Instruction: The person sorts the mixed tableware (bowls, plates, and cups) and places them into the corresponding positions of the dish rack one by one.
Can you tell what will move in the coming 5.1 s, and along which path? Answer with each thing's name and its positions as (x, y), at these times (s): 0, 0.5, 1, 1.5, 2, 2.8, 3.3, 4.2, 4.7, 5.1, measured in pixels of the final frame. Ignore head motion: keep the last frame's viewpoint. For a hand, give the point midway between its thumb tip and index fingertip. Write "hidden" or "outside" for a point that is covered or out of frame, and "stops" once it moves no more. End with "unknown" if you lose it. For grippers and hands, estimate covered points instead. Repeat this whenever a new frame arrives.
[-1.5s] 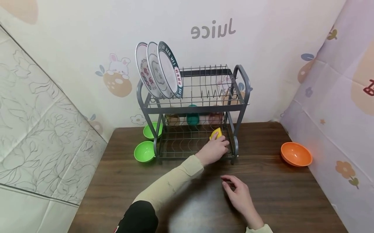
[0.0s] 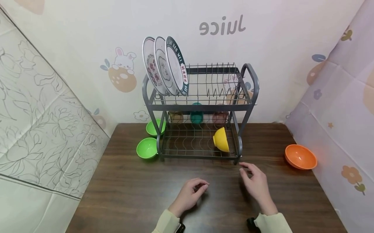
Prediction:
orange bowl: (300, 157) (300, 157) (302, 157) (296, 159) (276, 166) (220, 176) (211, 179) (200, 154) (201, 143) (206, 140)
left hand: (214, 186) (204, 181) (181, 170) (182, 172) (180, 167) (210, 177) (210, 181) (198, 158) (205, 146) (212, 143)
right hand: (247, 167) (277, 159) (291, 161) (291, 166) (273, 173) (222, 190) (216, 191) (253, 171) (265, 171) (241, 178)

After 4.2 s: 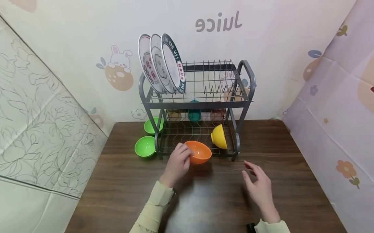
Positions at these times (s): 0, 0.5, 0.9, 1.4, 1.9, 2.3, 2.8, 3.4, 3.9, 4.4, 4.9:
orange bowl: (198, 152) (199, 141) (204, 137) (208, 138) (213, 141) (214, 141) (214, 140) (210, 137) stops
green bowl: (145, 146) (145, 146) (145, 146) (145, 146) (145, 146) (145, 146) (145, 146) (145, 146) (146, 147) (144, 152) (144, 156)
left hand: (196, 156) (203, 144) (209, 140) (216, 138) (222, 141) (224, 143) (222, 142) (181, 150) (154, 154) (154, 163) (148, 167)
right hand: (250, 167) (262, 167) (239, 175) (217, 183) (215, 185) (225, 180) (254, 174) (262, 172) (238, 178) (234, 179) (245, 173)

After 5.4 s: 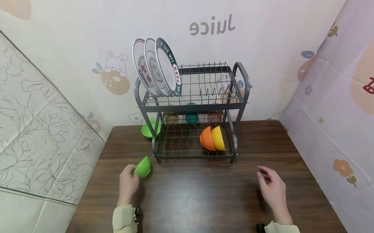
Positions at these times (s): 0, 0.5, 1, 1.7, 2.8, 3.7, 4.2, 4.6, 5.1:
green bowl: (143, 168) (152, 170) (179, 180) (192, 191) (195, 163) (199, 142) (201, 138) (200, 138) (197, 139)
left hand: (141, 174) (149, 174) (173, 181) (187, 187) (182, 177) (153, 171) (151, 171) (154, 172) (178, 176)
right hand: (265, 171) (254, 172) (220, 181) (203, 195) (211, 171) (210, 149) stops

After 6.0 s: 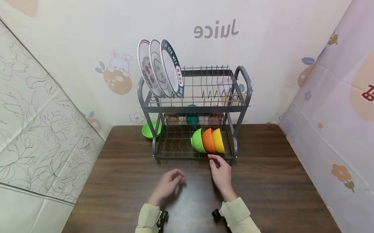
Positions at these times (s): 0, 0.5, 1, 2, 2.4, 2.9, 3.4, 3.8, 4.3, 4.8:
green bowl: (151, 130) (151, 130) (151, 130) (152, 129) (151, 130) (147, 136) (138, 143) (135, 148) (137, 160) (150, 176)
left hand: (189, 178) (167, 171) (151, 159) (156, 140) (157, 141) (156, 146) (151, 151) (149, 155) (148, 167) (158, 178)
right hand: (215, 159) (231, 158) (256, 163) (267, 177) (238, 182) (231, 185) (239, 181) (255, 176) (261, 174) (252, 176)

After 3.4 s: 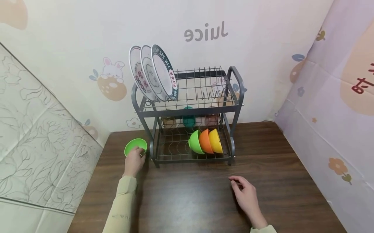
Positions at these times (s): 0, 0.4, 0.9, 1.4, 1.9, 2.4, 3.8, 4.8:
green bowl: (136, 148) (132, 153) (134, 165) (148, 180) (167, 185) (186, 187) (187, 169) (185, 146)
left hand: (149, 155) (147, 159) (146, 172) (156, 182) (172, 186) (188, 189) (166, 169) (165, 178)
right hand: (237, 181) (254, 175) (259, 173) (250, 174) (220, 181) (201, 188) (202, 178) (196, 155)

